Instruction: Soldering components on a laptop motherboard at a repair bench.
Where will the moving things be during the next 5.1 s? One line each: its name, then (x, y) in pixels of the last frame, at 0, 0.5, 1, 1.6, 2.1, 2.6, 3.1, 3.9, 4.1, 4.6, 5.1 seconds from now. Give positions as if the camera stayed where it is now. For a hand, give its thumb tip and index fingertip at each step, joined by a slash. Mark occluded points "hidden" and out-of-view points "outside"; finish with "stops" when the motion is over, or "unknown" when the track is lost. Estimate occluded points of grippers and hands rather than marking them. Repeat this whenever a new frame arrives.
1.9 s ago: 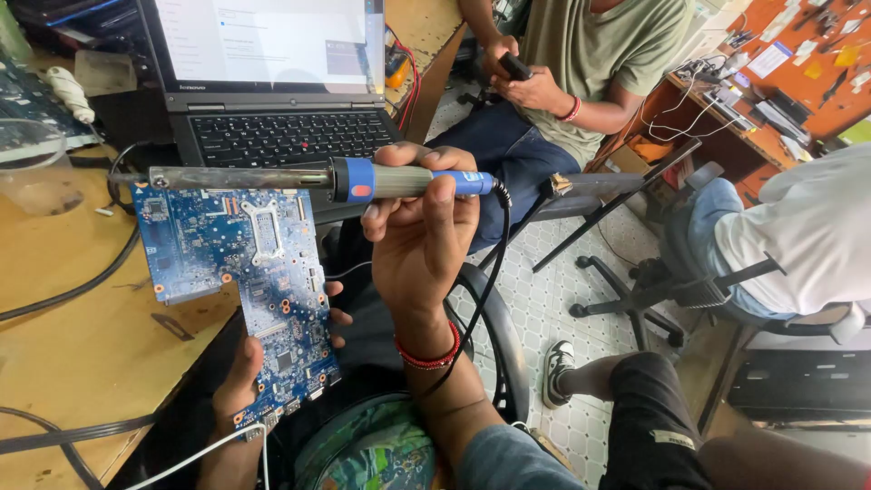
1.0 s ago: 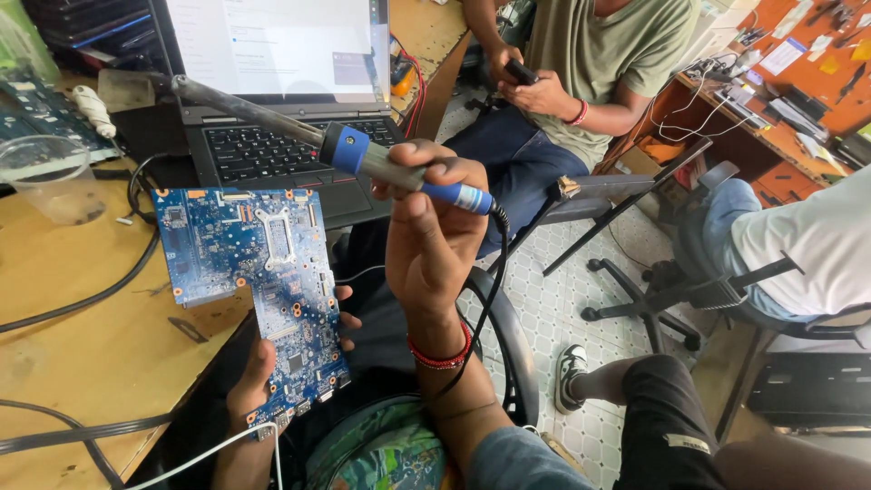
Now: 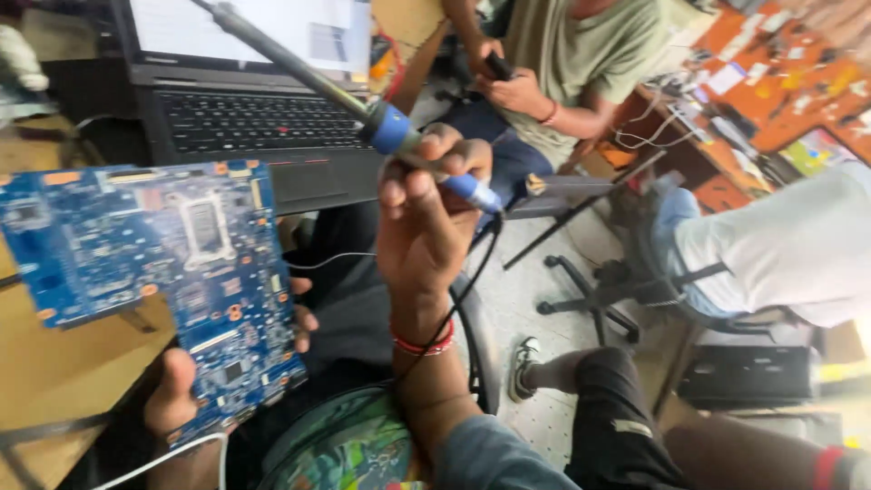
blue laptop motherboard: (184, 279) (138, 286) (159, 289) (129, 289) (107, 299) (108, 306) (117, 300) (117, 300) (113, 300) (122, 300) (123, 300)
blue and grey soldering iron: (385, 127) (365, 100) (427, 175) (389, 239) (383, 299) (372, 322) (365, 326) (356, 333) (360, 330) (363, 323) (356, 328)
left hand: (176, 354)/(266, 265) (129, 367)/(226, 262) (133, 380)/(249, 282) (99, 386)/(232, 273) (75, 401)/(226, 271) (66, 405)/(239, 277) (86, 392)/(242, 275) (89, 397)/(237, 274) (86, 399)/(238, 279) (97, 400)/(246, 282) (98, 402)/(242, 278)
right hand: (416, 178)/(451, 175) (396, 161)/(433, 159) (443, 223)/(491, 236) (400, 289)/(452, 291) (387, 341)/(439, 328) (403, 368)/(436, 338) (390, 374)/(421, 353) (391, 372)/(414, 363) (398, 371)/(417, 362) (402, 369)/(422, 355) (393, 370)/(415, 362)

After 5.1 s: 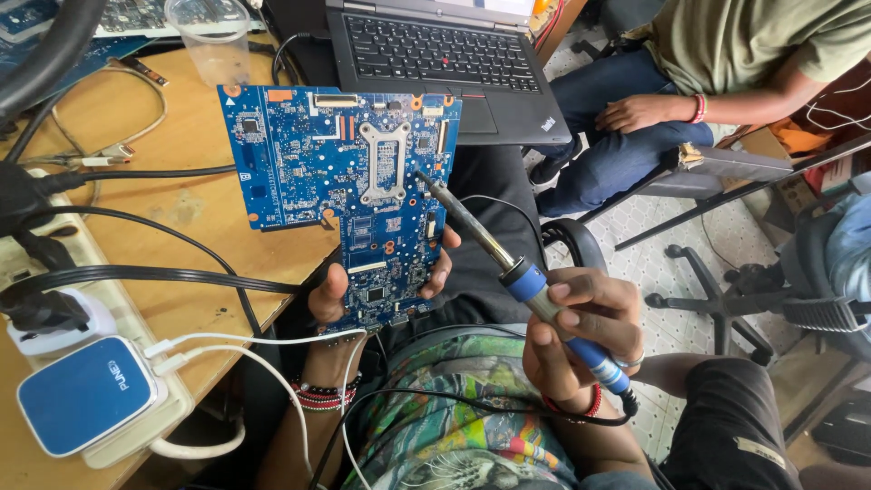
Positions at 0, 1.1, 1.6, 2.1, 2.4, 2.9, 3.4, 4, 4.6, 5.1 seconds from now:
blue laptop motherboard: (357, 207) (357, 204) (372, 206) (378, 204) (377, 208) (366, 206) (359, 207) stops
left hand: (335, 277)/(431, 212) (335, 272)/(432, 213) (347, 268)/(443, 222) (352, 268)/(452, 221) (351, 273)/(460, 230) (343, 272)/(440, 222) (337, 274)/(430, 208) (338, 274)/(431, 213) stops
right hand: (549, 326)/(572, 326) (545, 328)/(564, 328) (556, 326)/(574, 323) (562, 318)/(585, 316) (562, 316)/(586, 319) (547, 327)/(569, 328) (535, 329)/(556, 332) (539, 337)/(555, 338) (534, 328)/(554, 331) (530, 325)/(551, 330)

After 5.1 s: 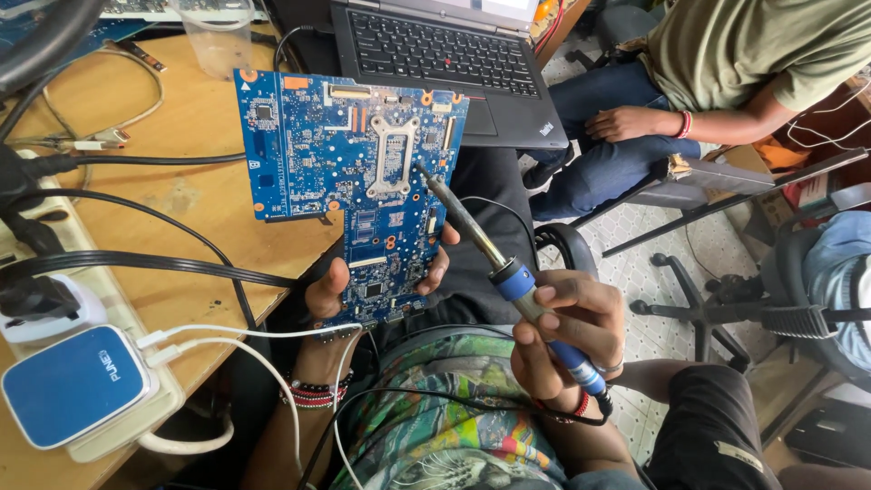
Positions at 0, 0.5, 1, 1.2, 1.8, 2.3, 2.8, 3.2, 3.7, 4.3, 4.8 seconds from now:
left hand: (337, 266)/(433, 215) (330, 270)/(436, 211) (334, 272)/(429, 209) (335, 270)/(428, 205) (330, 271)/(430, 206) (326, 262)/(440, 211) (353, 263)/(442, 220) (353, 262)/(452, 227) (330, 264)/(444, 213) (333, 264)/(437, 207) (326, 253)/(437, 202)
right hand: (530, 323)/(551, 328) (524, 327)/(552, 327) (525, 333)/(552, 330) (526, 330)/(551, 327) (524, 330)/(552, 330) (518, 333)/(540, 336) (528, 322)/(546, 323) (526, 321)/(542, 323) (511, 323)/(538, 327) (515, 323)/(541, 325) (518, 333)/(540, 331)

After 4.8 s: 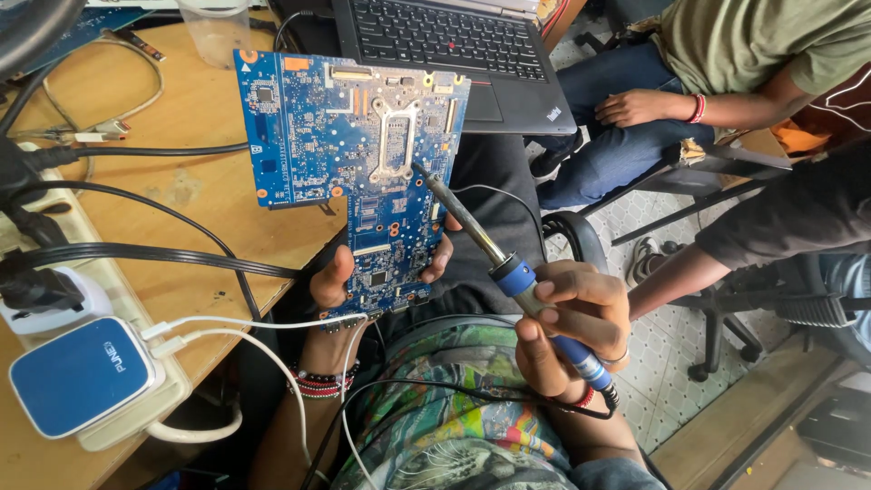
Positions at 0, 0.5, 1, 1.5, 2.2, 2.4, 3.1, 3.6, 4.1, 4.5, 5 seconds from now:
left hand: (327, 245)/(440, 192) (333, 245)/(434, 192) (349, 242)/(439, 202) (349, 246)/(439, 199) (340, 250)/(429, 187) (332, 242)/(435, 190) stops

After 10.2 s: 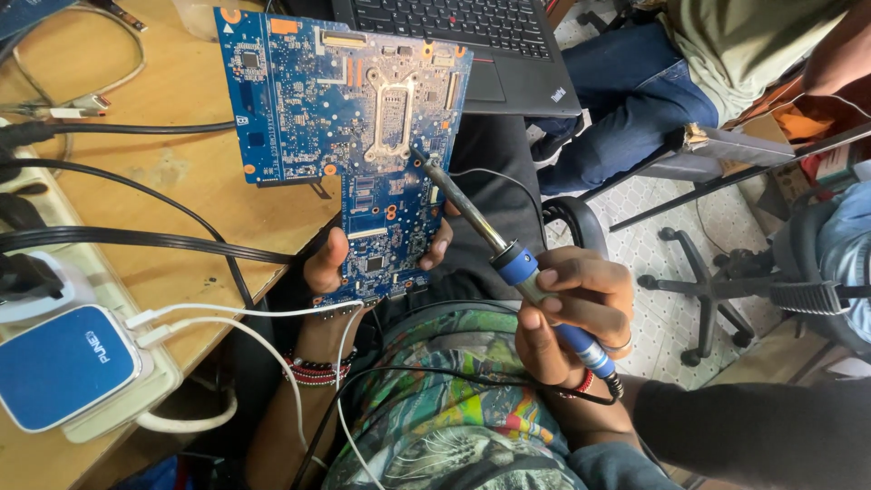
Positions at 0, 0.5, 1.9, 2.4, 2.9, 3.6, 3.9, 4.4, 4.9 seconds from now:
blue laptop motherboard: (359, 163) (356, 163) (356, 156) (344, 154) (343, 159) (344, 158) (347, 159) (347, 158) (345, 151)
blue and grey soldering iron: (514, 263) (519, 266) (523, 251) (520, 254) (521, 257) (516, 252) (518, 255) (521, 253) (514, 242)
left hand: (328, 232)/(432, 171) (333, 232)/(428, 171) (335, 223)/(425, 168) (322, 228)/(413, 160) (317, 231)/(407, 162) (320, 234)/(413, 163) (322, 235)/(422, 169) (322, 234)/(410, 160) (327, 231)/(412, 160)
right hand: (527, 313)/(551, 314) (532, 316)/(557, 316) (537, 303)/(557, 299) (536, 303)/(557, 301) (537, 309)/(563, 301) (529, 302)/(559, 296) (532, 307)/(560, 299) (539, 305)/(565, 301) (522, 289)/(555, 285)

